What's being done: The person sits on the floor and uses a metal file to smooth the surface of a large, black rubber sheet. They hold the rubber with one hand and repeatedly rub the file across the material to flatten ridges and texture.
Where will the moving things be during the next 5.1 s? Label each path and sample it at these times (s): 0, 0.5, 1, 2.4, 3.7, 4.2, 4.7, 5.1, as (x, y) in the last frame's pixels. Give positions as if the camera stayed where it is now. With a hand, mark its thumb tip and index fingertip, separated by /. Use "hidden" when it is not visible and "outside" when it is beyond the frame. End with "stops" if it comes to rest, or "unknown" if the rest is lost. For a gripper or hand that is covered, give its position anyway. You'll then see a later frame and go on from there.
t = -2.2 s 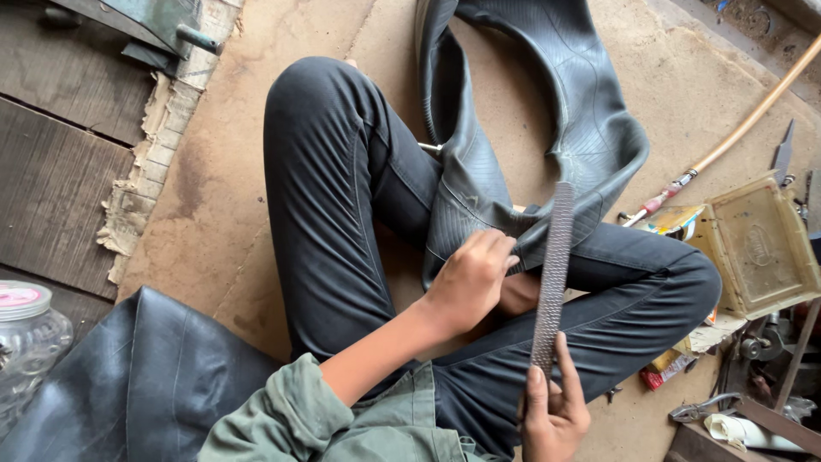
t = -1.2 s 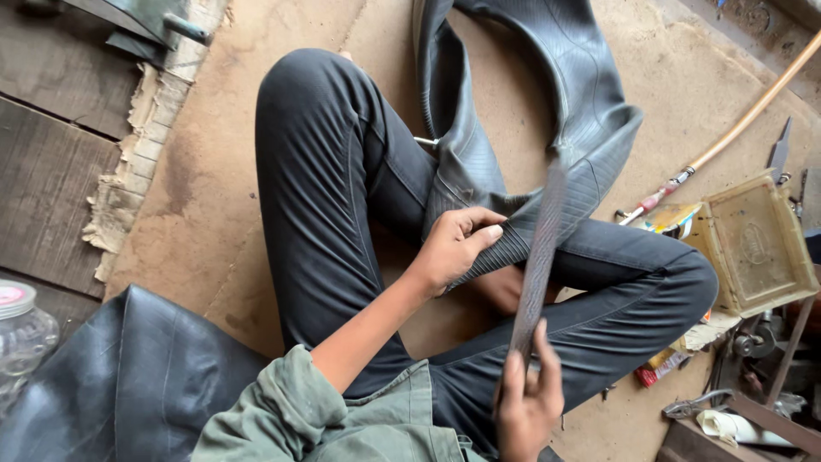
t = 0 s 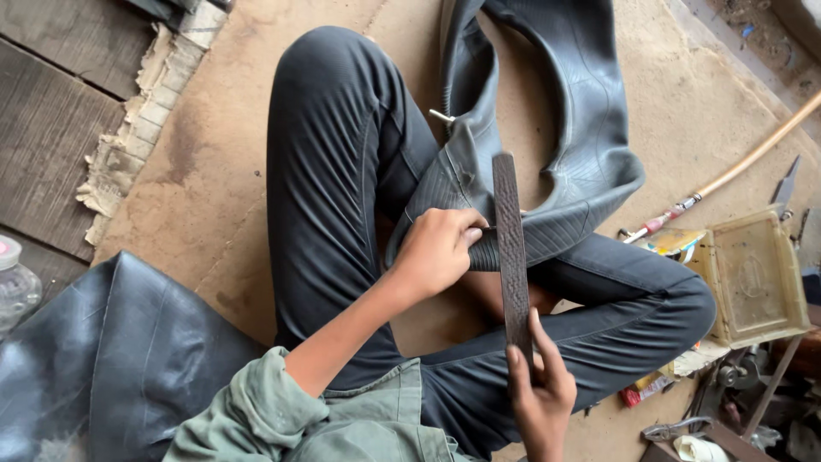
black rubber inner tube: (581, 148) (583, 142) (580, 134) (581, 144) (590, 144) (589, 137) (765, 87) (515, 127)
long metal file: (513, 259) (509, 196) (527, 165) (516, 286) (520, 287) (578, 228) (663, 368) (604, 316)
left hand: (476, 228)/(483, 222) (480, 227)/(485, 220) (488, 230)/(491, 222) (487, 229)/(494, 220) (492, 226)/(494, 223) (519, 260)/(497, 244) outside (541, 248)/(549, 239)
right hand: (511, 349)/(536, 312) (511, 290)/(529, 257) (517, 268)/(539, 235) (490, 371)/(518, 335) (498, 355)/(526, 322) (554, 292)/(581, 264) (605, 414)/(645, 406) (550, 384)/(593, 364)

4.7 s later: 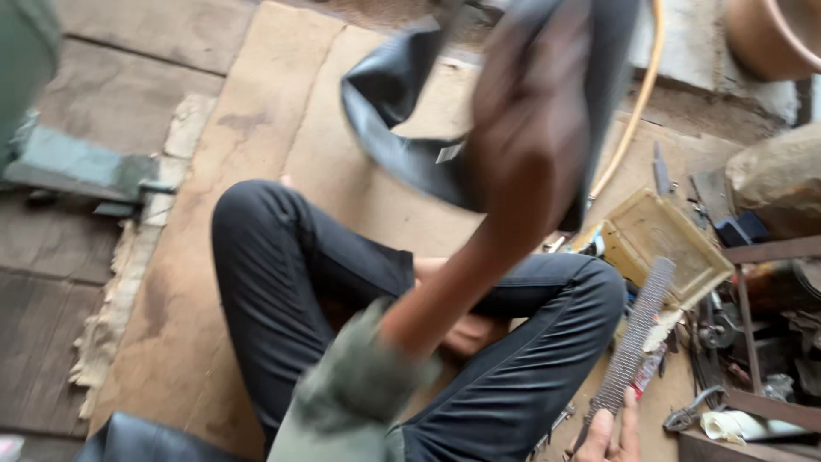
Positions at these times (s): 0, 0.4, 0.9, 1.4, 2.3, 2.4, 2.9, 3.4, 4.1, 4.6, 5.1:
black rubber inner tube: (468, 135) (402, 198) (373, 202) (386, 187) (388, 199) (389, 198) (385, 194) stops
long metal file: (631, 349) (550, 319) (593, 325) (503, 337) (486, 296) (490, 327) (485, 277) (484, 228) (495, 293) (501, 266) (492, 243)
left hand: (589, 24)/outside (458, 277)/(464, 269) (440, 254)/(457, 246) (441, 250)/(453, 259) (450, 262)/(467, 259) (446, 259)/(465, 258) (447, 250)/(471, 252) (455, 251)/(480, 255) (457, 248)/(481, 253) (459, 250)/(480, 249) (456, 248)/(479, 244)
right hand: (604, 413)/(635, 392) (531, 397)/(561, 366) (542, 401)/(582, 372) (490, 423)/(517, 386) (482, 383)/(504, 348) (485, 401)/(505, 367) (476, 354)/(497, 320) (481, 309)/(497, 276) (478, 368)/(501, 334) (486, 344)/(503, 308) (478, 317)/(498, 283)

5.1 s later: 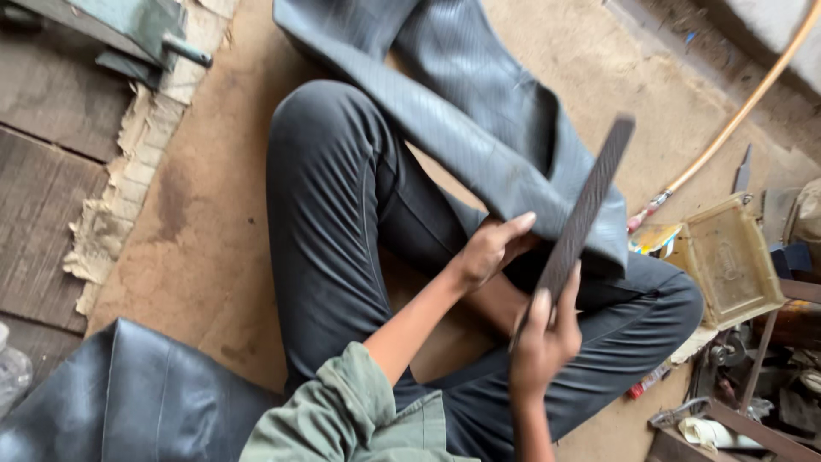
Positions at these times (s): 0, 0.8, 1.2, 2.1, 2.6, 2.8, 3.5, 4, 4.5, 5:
black rubber inner tube: (468, 122) (469, 125) (473, 133) (461, 118) (474, 104) (458, 106) (465, 110) (479, 96) (516, 119) (487, 121)
long metal file: (580, 221) (548, 237) (539, 282) (590, 189) (588, 187) (566, 271) (534, 302) (638, 242) (606, 415) (582, 310)
left hand: (532, 214)/(556, 215) (530, 218)/(551, 218) (528, 216)/(548, 216) (536, 224)/(547, 220) (539, 235)/(551, 215) (538, 223)/(550, 211) (537, 217)/(552, 215) (535, 218)/(538, 205) (557, 194)/(526, 216) (528, 213)/(524, 211)
right hand: (540, 298)/(570, 266) (522, 311)/(549, 278) (516, 350)/(545, 318) (551, 274)/(579, 251) (555, 268)/(579, 244) (539, 352)/(566, 323) (508, 356)/(540, 334) (583, 320)/(627, 296) (572, 455)/(609, 450) (538, 397)/(551, 382)

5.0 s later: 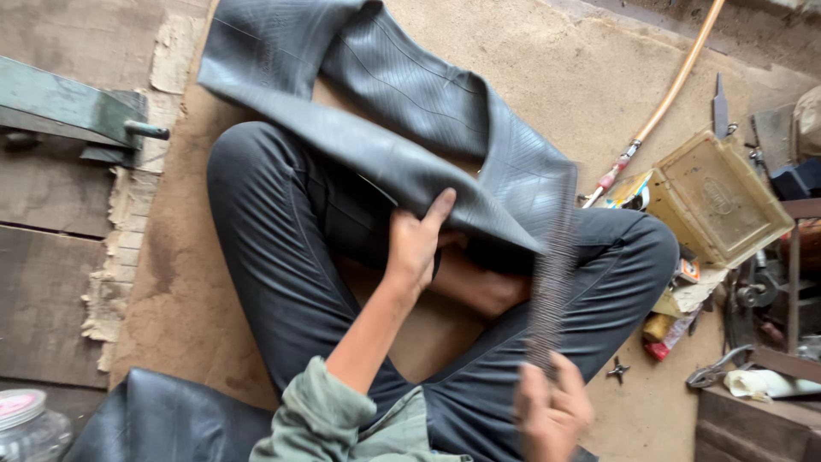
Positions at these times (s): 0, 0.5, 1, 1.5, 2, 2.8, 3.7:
black rubber inner tube: (391, 126) (389, 138) (391, 133) (402, 144) (406, 136) (405, 132) (388, 131)
long metal file: (553, 276) (496, 220) (509, 209) (546, 217) (680, 187) (510, 212) (510, 244)
left hand: (452, 195)/(454, 194) (466, 213)/(475, 208) (485, 223)/(484, 200) (507, 222)/(505, 210) (510, 226)/(502, 186) (504, 228)/(504, 211) (492, 197)/(496, 192)
right hand: (529, 372)/(542, 355) (479, 303)/(510, 268) (501, 287)/(529, 248) (530, 299)/(563, 264) (616, 295)/(622, 280) (551, 286)/(534, 229) (499, 324)/(531, 286)

